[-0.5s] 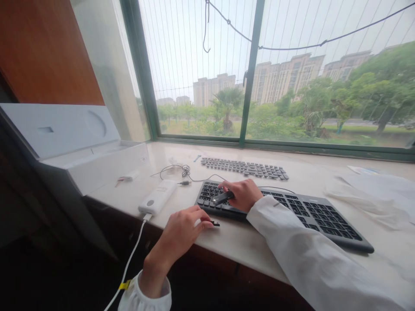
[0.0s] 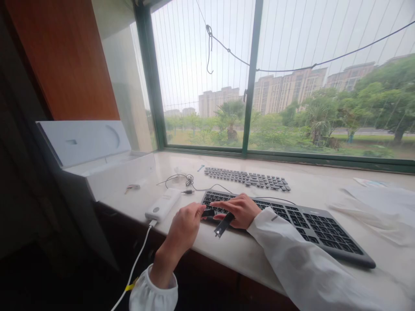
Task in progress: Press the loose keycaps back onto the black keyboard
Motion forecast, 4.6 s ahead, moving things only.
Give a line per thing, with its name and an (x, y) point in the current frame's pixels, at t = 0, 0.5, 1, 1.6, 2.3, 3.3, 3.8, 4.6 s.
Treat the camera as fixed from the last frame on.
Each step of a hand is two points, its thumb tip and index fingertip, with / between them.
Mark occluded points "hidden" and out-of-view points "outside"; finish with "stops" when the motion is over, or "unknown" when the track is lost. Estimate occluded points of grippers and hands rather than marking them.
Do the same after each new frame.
dark metal-tipped prying tool: (224, 225) (223, 213) (224, 199) (222, 198) (221, 198) (231, 187) (237, 185) (231, 178)
wide black keycap: (208, 213) (213, 203) (201, 173) hidden hidden hidden hidden hidden
left hand: (204, 205)/(204, 216) (211, 208)/(213, 200) (202, 177)/(202, 174) (205, 176)/(205, 174) (205, 175)/(205, 173) (215, 168)/(213, 165) (202, 209)/(205, 207) (202, 211)/(203, 211)
right hand: (217, 217)/(211, 205) (221, 206)/(218, 200) (232, 198)/(231, 196) (235, 201)/(234, 199) (234, 200)/(233, 199) (236, 185)/(238, 188) (241, 187)/(239, 187) (220, 173)/(221, 186)

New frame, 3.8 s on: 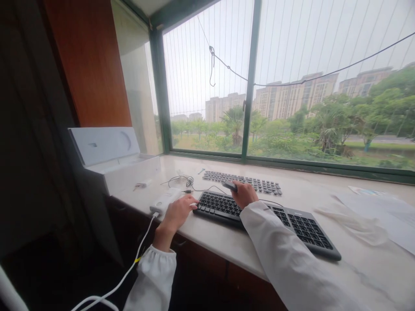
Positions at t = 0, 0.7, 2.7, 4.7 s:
dark metal-tipped prying tool: (230, 187) (222, 179) (207, 185) (208, 185)
right hand: (233, 188)/(232, 188) (213, 174)/(214, 186) (201, 182)/(202, 192) (201, 182)/(201, 193)

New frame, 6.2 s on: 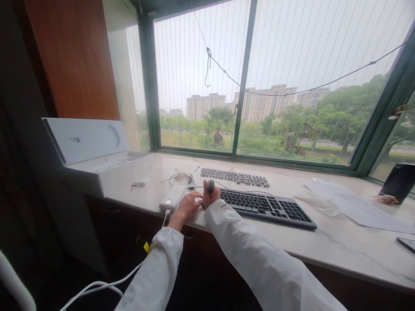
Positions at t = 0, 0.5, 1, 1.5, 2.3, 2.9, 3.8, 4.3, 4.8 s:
dark metal-tipped prying tool: (211, 187) (210, 192) (213, 207) (211, 207) (212, 198) (214, 195) (213, 195) (224, 184) (240, 174)
small black keycap: hidden (203, 198) (203, 201) (206, 200) (212, 192) hidden hidden hidden hidden
left hand: (204, 201)/(206, 199) (203, 198)/(203, 197) (205, 200)/(204, 199) (206, 200)/(205, 199) (211, 196)/(213, 191) (200, 175)/(200, 174) (201, 175)/(203, 175) (210, 176)/(209, 176) (214, 205)/(213, 199)
right hand: (203, 182)/(204, 193) (203, 186)/(207, 195) (210, 202)/(207, 198) (211, 203)/(207, 198) (216, 198)/(210, 192) (218, 193)/(220, 194) (218, 192)/(220, 195) (223, 184)/(223, 188) (231, 173)/(231, 180)

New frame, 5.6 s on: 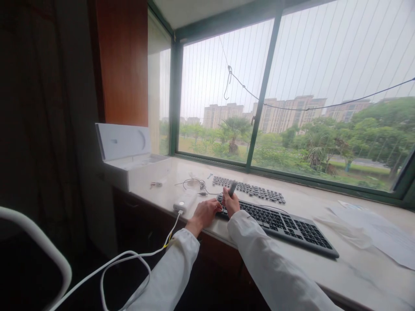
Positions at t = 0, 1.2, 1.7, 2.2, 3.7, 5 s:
dark metal-tipped prying tool: (231, 190) (237, 190) (229, 190) (227, 197) (244, 209) (244, 209)
small black keycap: hidden hidden hidden (217, 208) (221, 180) hidden
left hand: (221, 210)/(221, 210) (220, 208)/(222, 209) (221, 212)/(221, 209) (219, 210)/(220, 210) (223, 182)/(223, 180) (219, 186)/(220, 185)
right hand: (223, 187)/(224, 195) (227, 187)/(231, 194) (221, 189)/(222, 197) (220, 192)/(222, 202) (248, 207)/(249, 208) (248, 207)/(248, 208)

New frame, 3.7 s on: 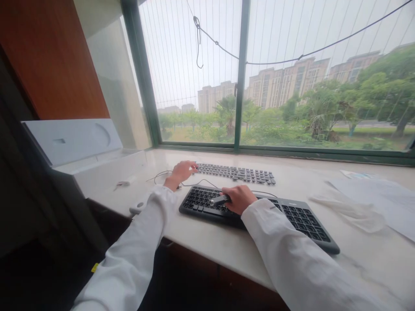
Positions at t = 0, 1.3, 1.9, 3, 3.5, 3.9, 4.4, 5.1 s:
dark metal-tipped prying tool: (220, 200) (219, 200) (219, 201) (219, 200) (219, 200) (219, 200) (219, 199) (228, 193)
left hand: (198, 170)/(198, 168) (198, 175)/(199, 173) (197, 174)/(198, 173) (197, 173)/(197, 173) (197, 173)/(198, 173) (198, 173)/(198, 174) (197, 169)/(197, 170) (195, 208)/(197, 205)

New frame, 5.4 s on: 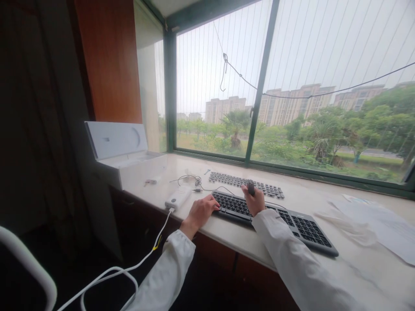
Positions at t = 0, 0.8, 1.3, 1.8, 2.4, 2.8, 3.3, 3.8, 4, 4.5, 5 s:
dark metal-tipped prying tool: (251, 188) (237, 186) (229, 185) (227, 188) (225, 193) (230, 197) (250, 205) (247, 202) stops
small black keycap: hidden hidden hidden hidden hidden (215, 202) (215, 202) (217, 176) (219, 174) (218, 180) (218, 179)
left hand: (219, 208)/(219, 208) (218, 207)/(218, 207) (218, 207)/(218, 207) (217, 207)/(219, 207) (215, 208)/(218, 208) (216, 204)/(217, 199) (215, 205)/(218, 199) (219, 179)/(218, 177) (221, 177)/(221, 176) (219, 181)/(219, 181) (218, 181)/(219, 181)

